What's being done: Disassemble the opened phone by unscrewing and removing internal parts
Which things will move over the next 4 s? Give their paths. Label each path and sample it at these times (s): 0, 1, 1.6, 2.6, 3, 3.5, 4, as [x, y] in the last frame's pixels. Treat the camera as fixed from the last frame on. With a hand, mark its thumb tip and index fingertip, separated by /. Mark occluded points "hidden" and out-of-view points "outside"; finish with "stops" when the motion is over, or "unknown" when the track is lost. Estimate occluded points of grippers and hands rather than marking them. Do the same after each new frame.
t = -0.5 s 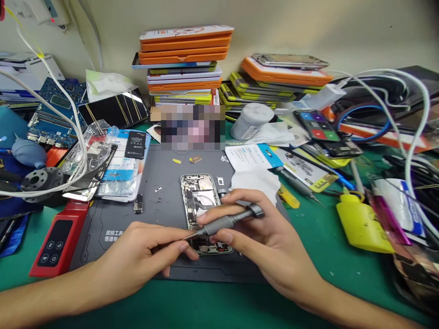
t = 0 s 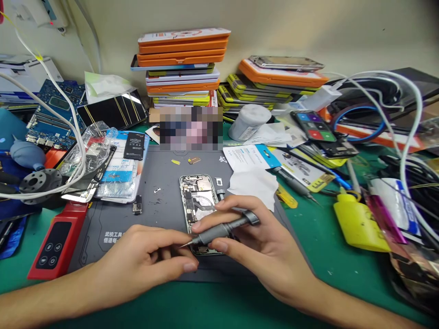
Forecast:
gray precision screwdriver: [221, 229] [229, 232] [227, 231] [237, 250] [235, 252] [233, 252] [236, 245]
left hand: [194, 260]/[199, 258] [178, 249]/[196, 231] [177, 249]/[196, 231] [186, 253]/[195, 234] [187, 250]/[195, 234] [187, 251]/[195, 234] [188, 253]/[195, 234]
right hand: [214, 240]/[220, 215] [218, 241]/[233, 213] [217, 241]/[230, 211] [227, 269]/[251, 232] [223, 269]/[247, 236] [227, 268]/[244, 234] [234, 262]/[248, 223]

